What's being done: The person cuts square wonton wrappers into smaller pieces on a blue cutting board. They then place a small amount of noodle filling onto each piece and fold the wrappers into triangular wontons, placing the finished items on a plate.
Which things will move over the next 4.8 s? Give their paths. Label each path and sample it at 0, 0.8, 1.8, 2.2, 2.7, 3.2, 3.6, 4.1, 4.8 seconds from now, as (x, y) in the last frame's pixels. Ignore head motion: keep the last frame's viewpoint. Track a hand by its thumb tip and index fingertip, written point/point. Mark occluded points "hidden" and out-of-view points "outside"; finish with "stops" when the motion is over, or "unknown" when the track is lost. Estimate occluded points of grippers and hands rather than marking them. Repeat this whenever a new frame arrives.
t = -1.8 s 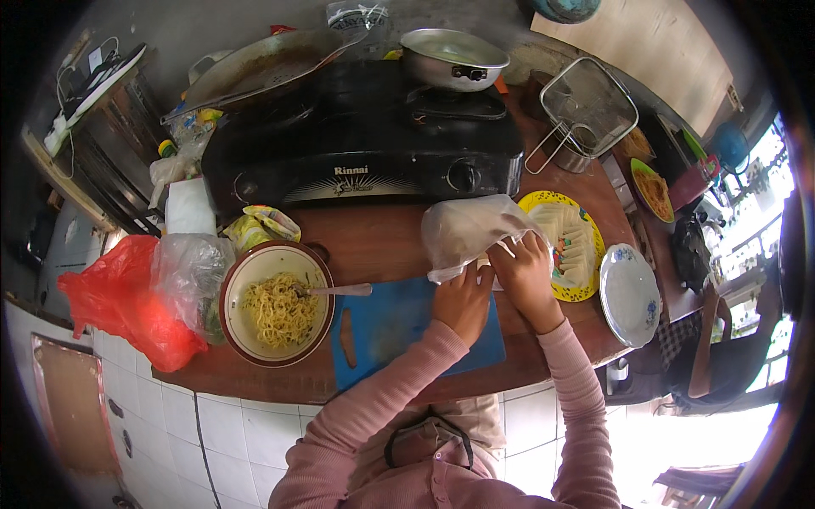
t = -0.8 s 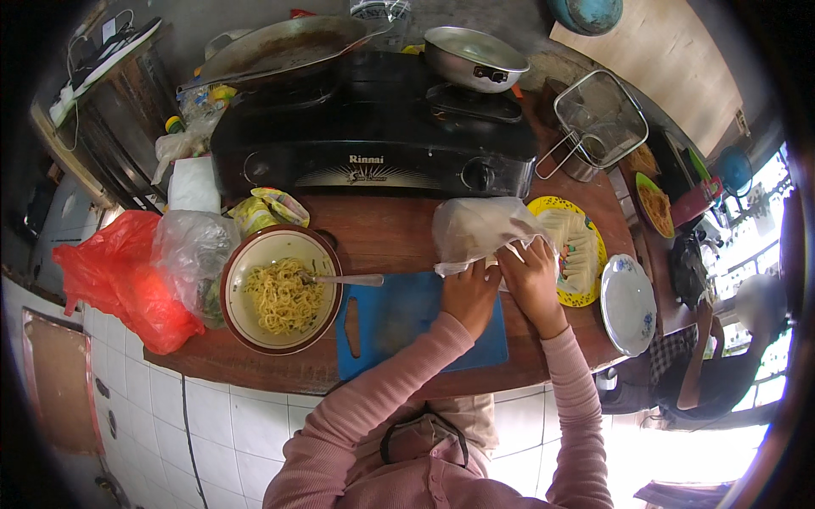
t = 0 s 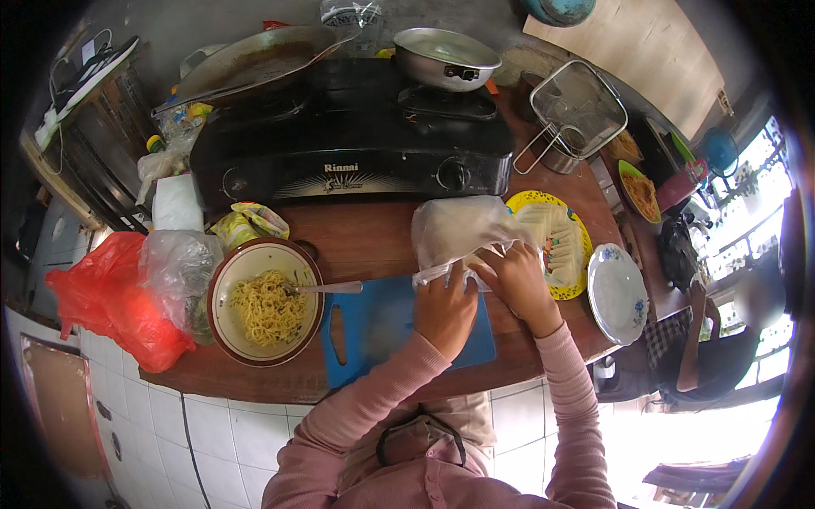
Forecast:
clear plastic bag of wonton wrappers: (467, 232) (468, 233) (477, 248) stops
pale wonton wrapper stack: hidden hidden (443, 343) (431, 345) (432, 349) (436, 354) (433, 354) (441, 364) (433, 356)
left hand: (469, 300)/(468, 280) (477, 294)/(478, 288) (467, 367)/(461, 369) (444, 352)/(436, 354) (441, 353)/(430, 350) (438, 349)/(430, 346) (436, 351)/(424, 350) (438, 375)/(441, 364) (418, 345)/(420, 358)
right hand: (479, 270)/(482, 253) (491, 272)/(489, 260) (473, 370)/(475, 365) (444, 379)/(446, 347) (441, 375)/(442, 347) (444, 367)/(441, 345) (440, 369)/(439, 346) (449, 350)/(449, 347) (475, 346)/(469, 347)

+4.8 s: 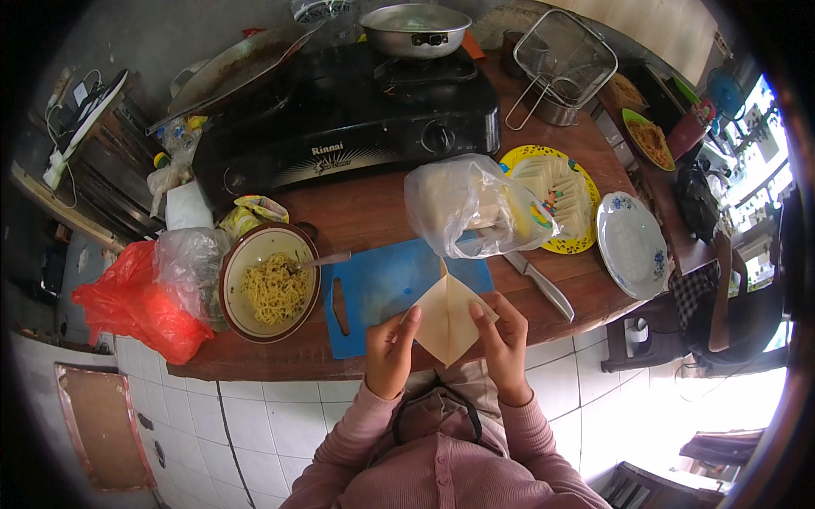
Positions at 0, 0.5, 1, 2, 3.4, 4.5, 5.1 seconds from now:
clear plastic bag of wonton wrappers: (466, 205) (466, 205) (466, 205) (466, 205) (480, 195) (461, 185) (458, 190)
pale wonton wrapper stack: (432, 319) (421, 311) (414, 303) (436, 306) stops
square wonton wrapper stack: (466, 317) (472, 309) (492, 303) (536, 301) (488, 249) hidden hidden
left hand: (413, 308)/(421, 323) (383, 309)/(404, 299) (361, 305)/(384, 292) (389, 330)/(373, 295) (454, 212)/(449, 213) (438, 203)/(448, 188) (469, 235)/(475, 174)
right hand: (473, 306)/(469, 308) (496, 302)/(486, 297) (535, 303)/(522, 304) (560, 311)/(554, 275) (495, 250)/(489, 228) (452, 226)/(435, 200) (473, 240)/(472, 203)

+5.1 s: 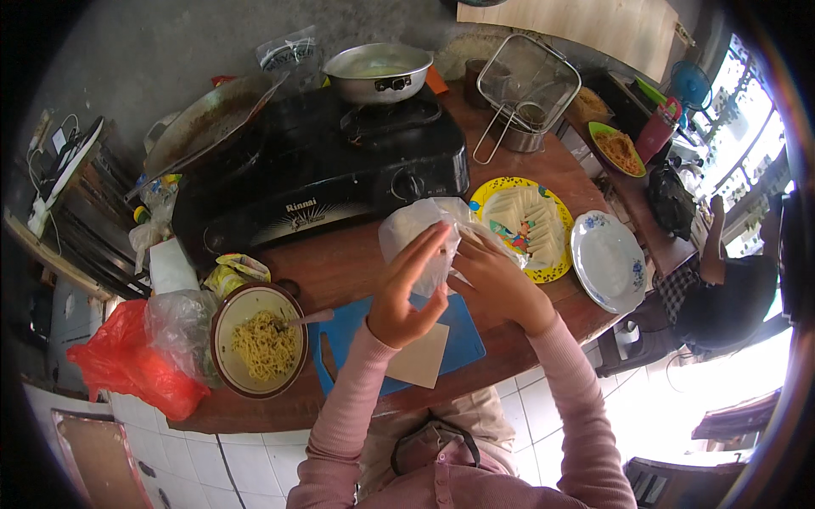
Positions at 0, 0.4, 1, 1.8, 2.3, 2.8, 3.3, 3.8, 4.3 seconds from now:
steel kitchen knife: hidden (509, 305) (502, 300) (496, 358) (471, 369) (448, 359) (420, 353) stops
pale wonton wrapper stack: (419, 355) (419, 355) (419, 355) (419, 355) (413, 356) (405, 338) stops
left hand: (444, 284)/(445, 226) (471, 293)/(456, 235) (416, 227)/(399, 211) (393, 307)/(391, 299) (395, 387)/(413, 324) (413, 368)/(384, 317) (408, 366)/(398, 339) stops
right hand: (450, 284)/(446, 248) (527, 330)/(527, 307) (522, 325)/(523, 302) (506, 388)/(504, 345) (491, 402)/(478, 361) (462, 395)/(456, 351) (435, 400)/(429, 356) stops

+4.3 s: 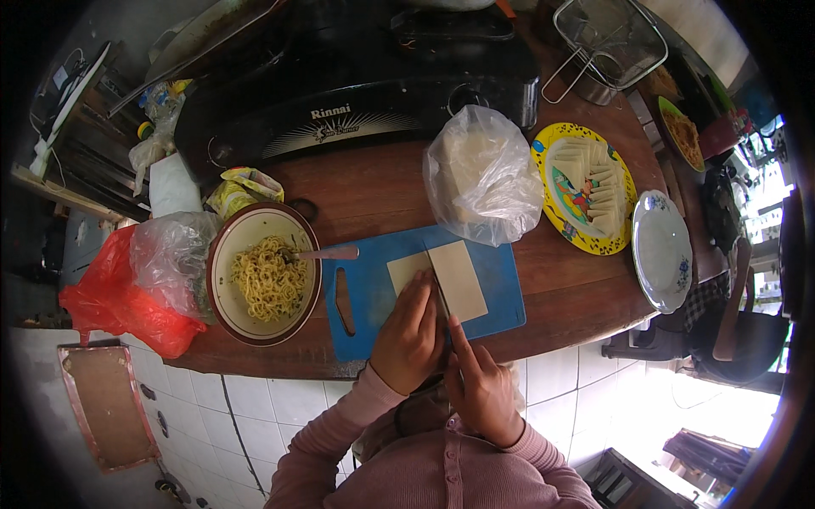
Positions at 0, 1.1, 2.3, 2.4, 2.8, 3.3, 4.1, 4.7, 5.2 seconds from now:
steel kitchen knife: (446, 305) (445, 312) (444, 311) (444, 311) (442, 305) (446, 320) (444, 311) (461, 341) (483, 330)
pale wonton wrapper stack: (439, 284) (439, 284) (439, 284) (439, 284) (439, 284) (439, 284) (439, 284) (422, 292) (409, 292)
left hand: (439, 324)/(430, 283) (439, 322)/(430, 286) (435, 322)/(429, 273) (435, 322)/(429, 274) (435, 321)/(430, 273) (435, 318)/(431, 270) (435, 319)/(430, 272) (432, 326)/(422, 259) (424, 307)/(386, 255)
right hand: (452, 363)/(456, 317) (456, 362)/(456, 322) (459, 364)/(457, 323) (458, 365)/(457, 323) (455, 356)/(454, 312) (458, 371)/(461, 333) (454, 361)/(455, 320) (482, 395)/(478, 357) (501, 377)/(496, 339)

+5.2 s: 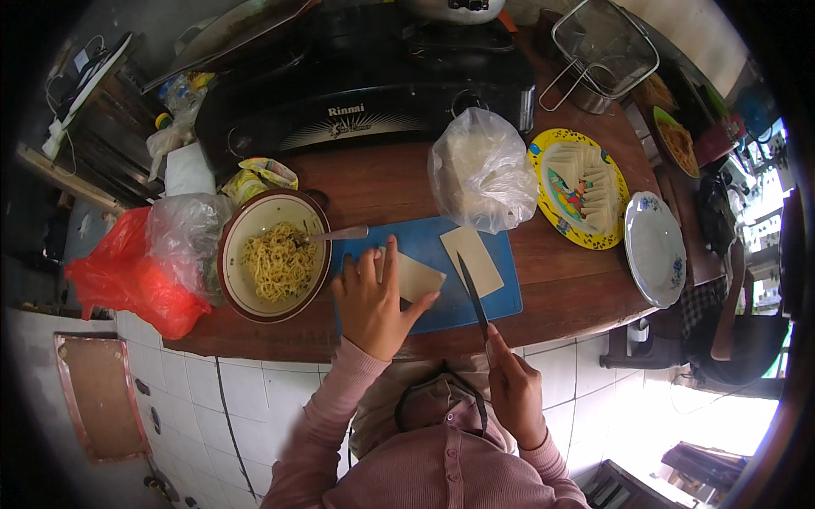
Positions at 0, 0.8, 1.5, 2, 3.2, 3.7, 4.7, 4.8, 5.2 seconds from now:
steel kitchen knife: (481, 318) (442, 313) (432, 316) (432, 317) (427, 316) (429, 312) (509, 320) stops
pale wonton wrapper stack: (413, 277) (418, 281) (389, 286) (389, 286) (389, 286) (389, 286) (421, 297) (428, 278) (435, 275)
left hand: (426, 296)/(391, 243) (417, 316)/(406, 279) (432, 336)/(410, 295) (436, 337)/(410, 296) (425, 332)/(411, 297) (424, 333)/(414, 297) (417, 300)/(419, 270) (423, 285)/(424, 254) (433, 293)/(430, 247)
right hand: (499, 366)/(495, 327) (457, 364)/(453, 325) (454, 364)/(445, 326) (457, 365)/(447, 327) (448, 364)/(443, 330) (451, 359)/(443, 325) (522, 366)/(522, 336) (521, 366)/(521, 336) (521, 355)/(522, 331)

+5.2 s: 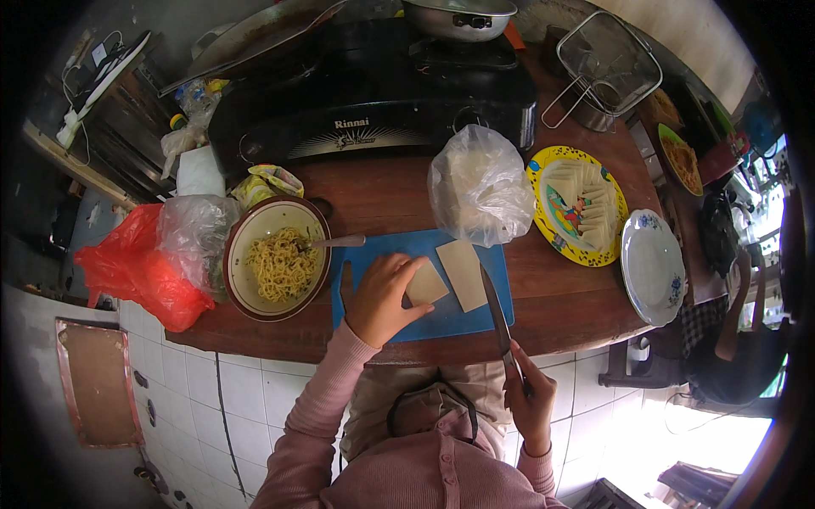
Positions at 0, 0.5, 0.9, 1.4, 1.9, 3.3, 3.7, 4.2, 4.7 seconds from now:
steel kitchen knife: (503, 333) (504, 333) (519, 330) (501, 333) (471, 319) (462, 316) (458, 299) (477, 347) (541, 325)
pale wonton wrapper stack: (428, 285) (403, 266) (398, 260) stops
left hand: (428, 303)/(427, 258) (400, 284)/(404, 247) (447, 280)/(490, 252) (440, 304)/(456, 262) (456, 332)/(454, 293) (457, 334)/(453, 295) (454, 329)/(454, 294) (448, 316)/(451, 285) (442, 314)/(455, 272)
right hand: (512, 368)/(514, 344) (513, 367)/(515, 342) (521, 371)/(527, 341) (507, 372)/(513, 342) (477, 367)/(482, 329) (469, 371)/(474, 331) (464, 354)/(471, 313) (486, 395)/(490, 358) (539, 357)/(547, 326)

